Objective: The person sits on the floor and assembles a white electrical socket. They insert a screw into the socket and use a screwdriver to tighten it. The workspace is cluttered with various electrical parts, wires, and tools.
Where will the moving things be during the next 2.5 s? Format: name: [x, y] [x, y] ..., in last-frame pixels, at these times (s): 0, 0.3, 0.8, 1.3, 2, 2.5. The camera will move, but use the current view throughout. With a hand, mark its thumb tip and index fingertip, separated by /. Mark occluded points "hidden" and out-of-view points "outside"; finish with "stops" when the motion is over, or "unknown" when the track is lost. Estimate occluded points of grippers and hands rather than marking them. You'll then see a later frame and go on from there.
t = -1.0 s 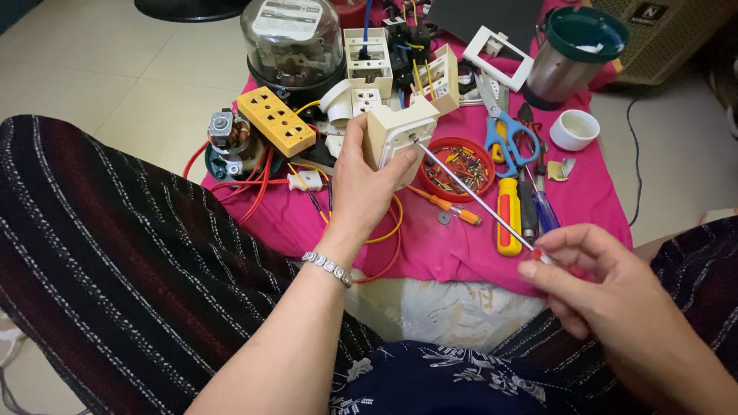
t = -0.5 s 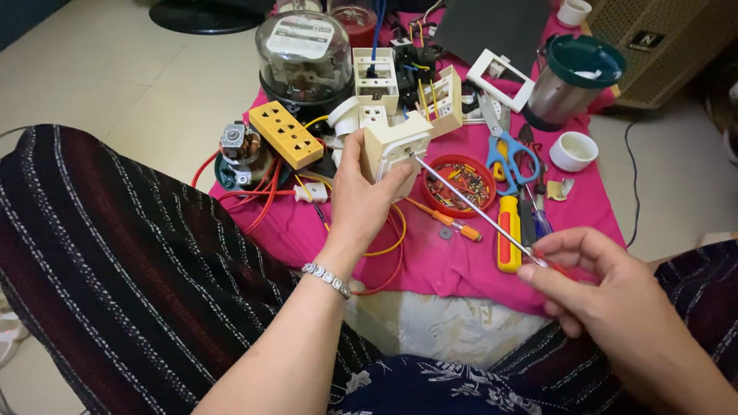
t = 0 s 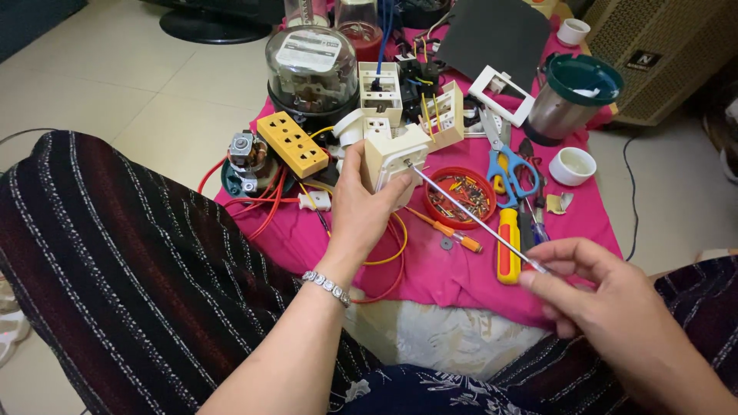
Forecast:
right hand: [528, 278]/[529, 269] [530, 262]/[520, 254] [522, 271]/[523, 256] [524, 267]/[517, 258] [528, 273]/[532, 268] [521, 276]/[531, 273]

